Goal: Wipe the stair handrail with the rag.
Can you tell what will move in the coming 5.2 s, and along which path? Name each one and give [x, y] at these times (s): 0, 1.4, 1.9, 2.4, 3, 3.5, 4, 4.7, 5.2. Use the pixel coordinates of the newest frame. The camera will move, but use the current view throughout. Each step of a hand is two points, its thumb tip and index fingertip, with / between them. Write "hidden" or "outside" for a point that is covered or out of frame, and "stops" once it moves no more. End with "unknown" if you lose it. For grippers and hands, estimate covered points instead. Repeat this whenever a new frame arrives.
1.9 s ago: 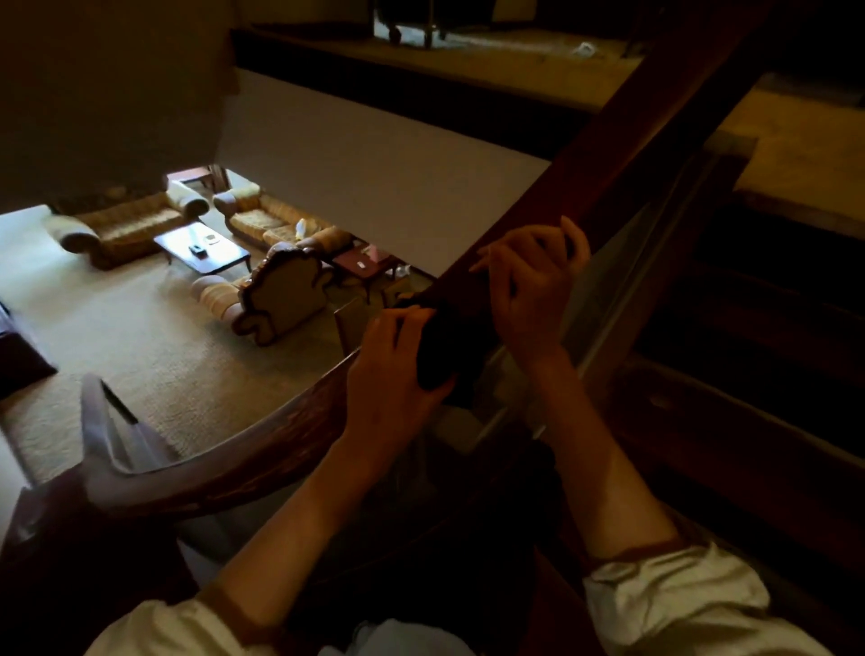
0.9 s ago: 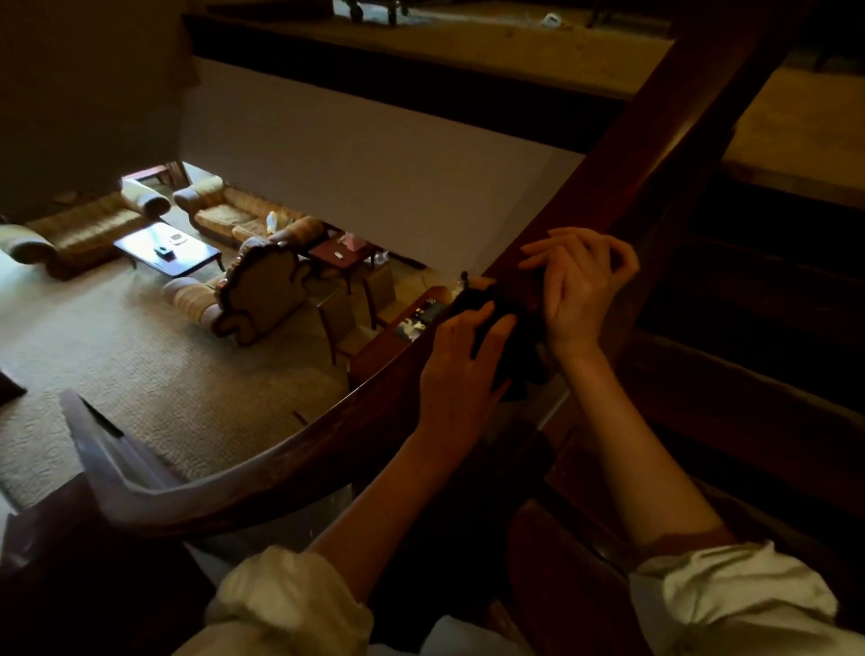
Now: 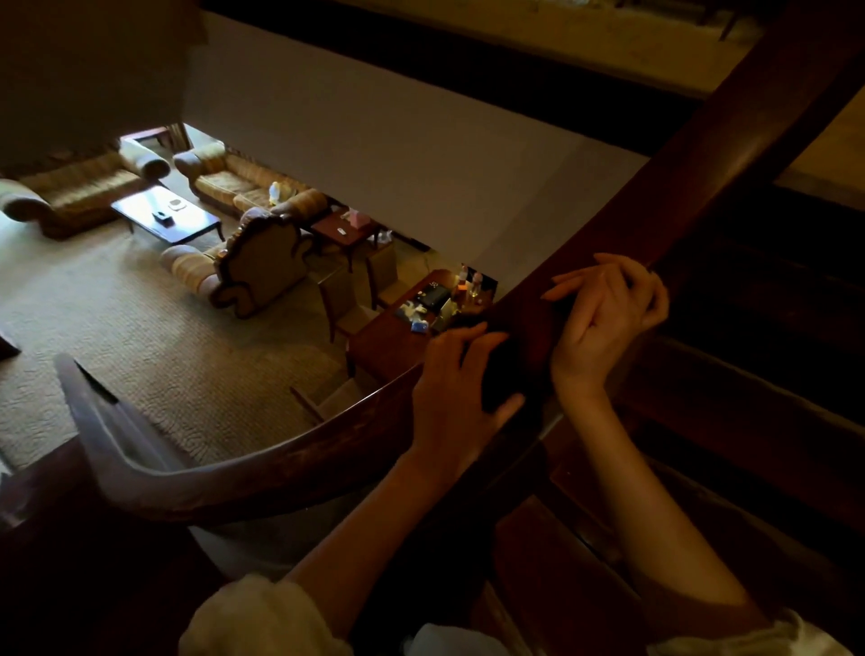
black rag: [503, 368] [509, 372] [501, 370] [415, 424] [498, 312] [487, 323] [489, 310] [396, 410] [383, 425]
left hand: [519, 393]/[494, 330] [519, 416]/[514, 344] [513, 408]/[499, 338] [433, 439]/[417, 384] [510, 335]/[518, 293] [482, 309]/[493, 318] [498, 308]/[504, 300] [436, 426]/[374, 348] [363, 475]/[339, 399]
right hand: [611, 275]/[557, 288] [609, 276]/[560, 286] [615, 282]/[563, 289] [574, 268]/[551, 289] [522, 250]/[511, 279] [534, 249]/[505, 269] [532, 246]/[501, 265] [376, 377]/[381, 359] [362, 437]/[377, 397]

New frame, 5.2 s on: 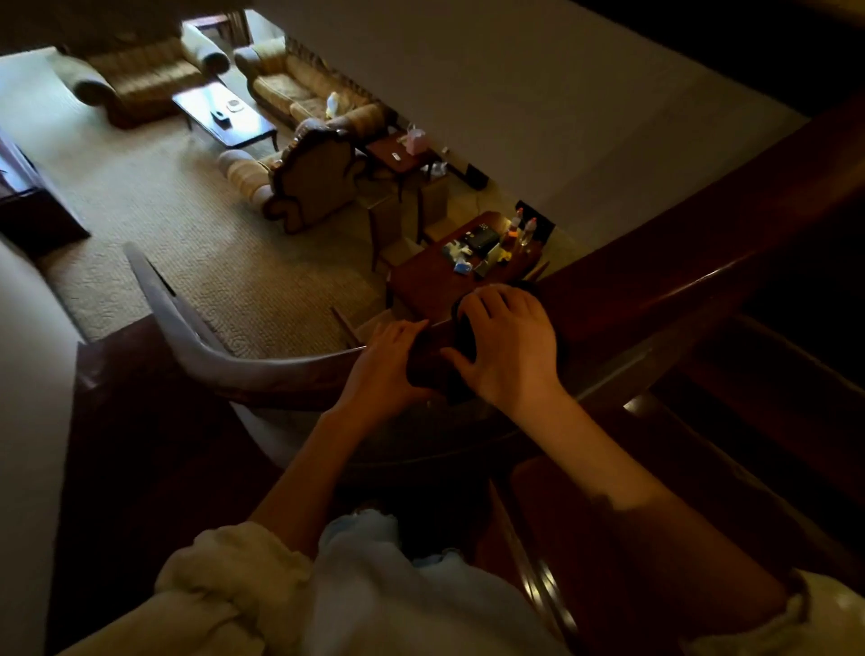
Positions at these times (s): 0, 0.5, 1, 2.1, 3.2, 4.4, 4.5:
black rag: [473, 345] [454, 341] [514, 344] [462, 361] [332, 380] [399, 330] [396, 329]
left hand: [442, 389]/[425, 315] [415, 399]/[400, 327] [464, 455]/[472, 440] [404, 419]/[421, 399] [331, 386]/[349, 369] [420, 371]/[384, 332] [436, 374]/[389, 334]
right hand: [452, 353]/[471, 318] [450, 360]/[450, 322] [510, 393]/[501, 305] [487, 378]/[457, 336] [342, 382]/[329, 356] [402, 347]/[400, 332] [404, 349]/[396, 342]

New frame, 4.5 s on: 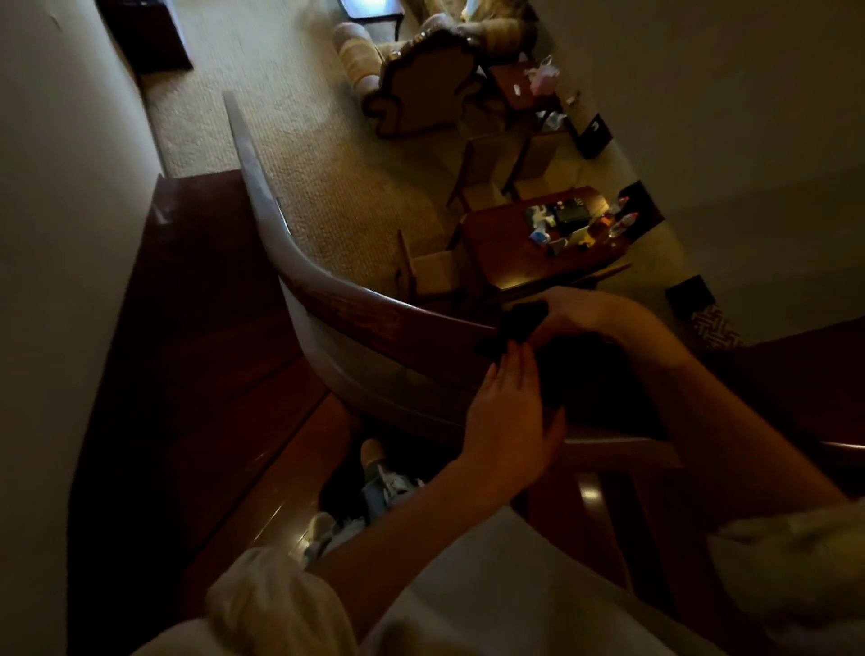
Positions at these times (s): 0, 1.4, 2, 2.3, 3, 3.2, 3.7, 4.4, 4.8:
black rag: [522, 322] [388, 301] [432, 282] [421, 340] [397, 335] [376, 326] [369, 325] [330, 304] [327, 298]
left hand: [562, 398]/[524, 332] [410, 378]/[398, 311] [340, 379]/[367, 335] [357, 407]/[374, 362] [380, 389]/[392, 379] [362, 363]/[381, 359] [363, 357]/[374, 356] [319, 326]/[328, 319] [314, 318]/[322, 310]
right hand: [523, 347]/[515, 334] [386, 312]/[403, 295] [437, 295]/[444, 263] [402, 357]/[425, 317] [413, 373]/[405, 331] [392, 366]/[387, 327] [376, 342]/[376, 320] [338, 329]/[336, 306] [332, 324]/[335, 305]

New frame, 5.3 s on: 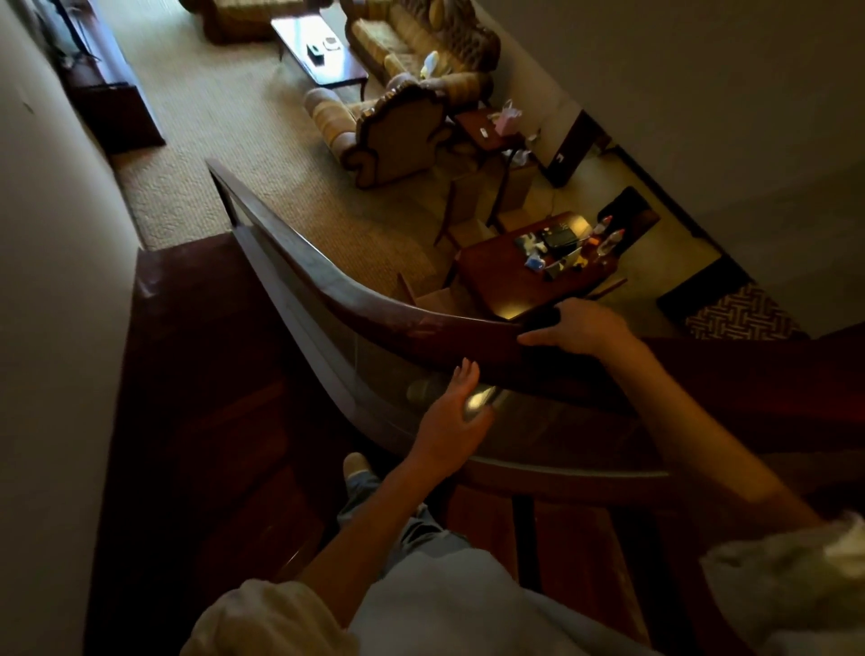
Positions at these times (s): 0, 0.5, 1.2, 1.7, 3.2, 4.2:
black rag: [538, 322] [468, 313] [415, 303] [416, 303] [568, 371] [547, 367]
left hand: [489, 402]/[470, 357] [466, 383]/[443, 336] [427, 377]/[439, 343] [430, 376]/[439, 346] [500, 455]/[508, 395] [501, 331]/[533, 314]
right hand: [515, 339]/[549, 325] [455, 334]/[467, 325] [400, 319]/[413, 314] [407, 320]/[415, 315] [579, 400]/[580, 357] [538, 350]/[572, 341]

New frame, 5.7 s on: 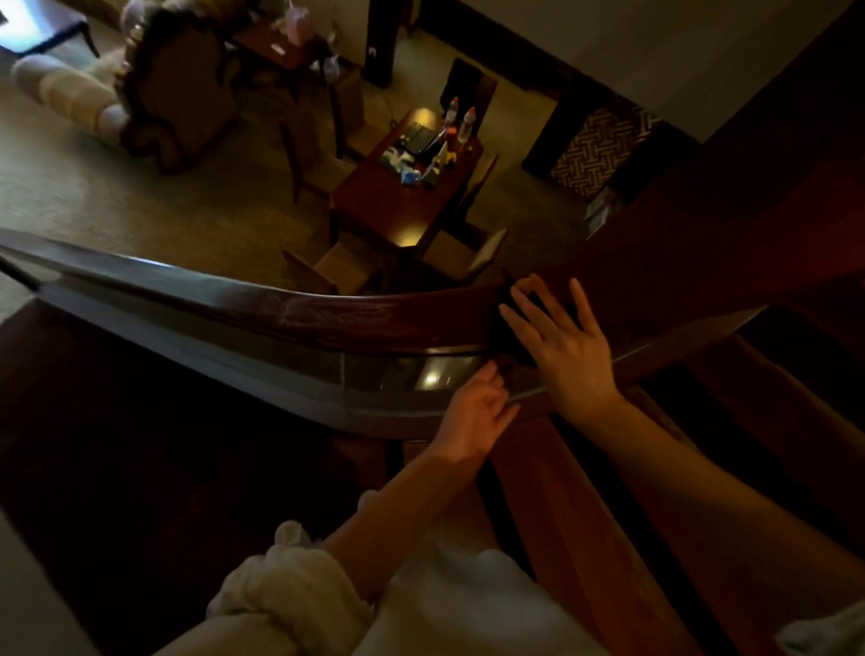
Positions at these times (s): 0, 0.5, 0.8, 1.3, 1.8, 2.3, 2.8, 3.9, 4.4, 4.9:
black rag: [514, 322] [459, 343] [419, 341] [392, 337] [317, 327] [375, 292] [333, 292] [258, 287] [307, 327] [279, 328]
left hand: [500, 388]/[493, 366] [466, 378]/[471, 357] [415, 362]/[422, 356] [381, 371]/[396, 356] [325, 361]/[328, 349] [403, 358]/[374, 302] [370, 341]/[331, 298] [306, 312]/[266, 294] [321, 372]/[313, 348] [296, 364]/[307, 342]
right hand: [543, 325]/[518, 298] [481, 336]/[467, 310] [450, 359]/[434, 330] [411, 339]/[400, 314] [326, 343]/[323, 313] [368, 314]/[377, 305] [330, 315]/[329, 309] [250, 304]/[256, 299] [295, 344]/[302, 287] [284, 342]/[264, 299]

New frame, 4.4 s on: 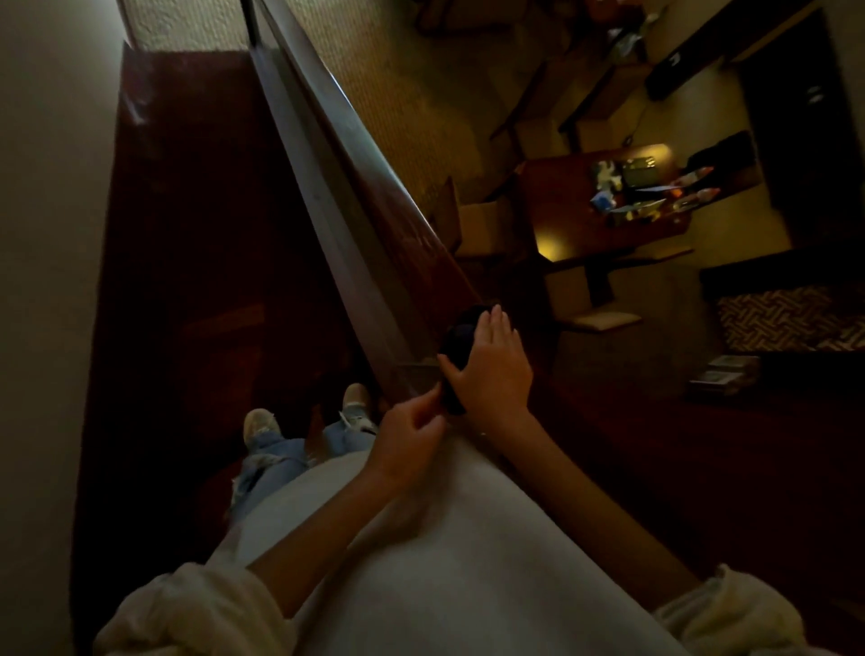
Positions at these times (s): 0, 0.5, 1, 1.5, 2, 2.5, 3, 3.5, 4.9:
black rag: [462, 345] [434, 315] [439, 329] [426, 308] [413, 283] [415, 283] [478, 389] [407, 368] [618, 548]
left hand: [445, 410]/[455, 379] [426, 374]/[454, 367] [420, 338]/[417, 336] [424, 322]/[416, 306] [414, 295]/[403, 279] [416, 303]/[411, 291] [478, 408]/[466, 377] [426, 375]/[409, 336] [554, 451]/[626, 421]
right hand: [439, 352]/[489, 303] [427, 332]/[445, 280] [440, 352]/[467, 296] [431, 321]/[450, 273] [419, 293]/[439, 253] [421, 295]/[440, 258] [487, 403]/[499, 353] [385, 392]/[417, 338] [591, 544]/[651, 564]

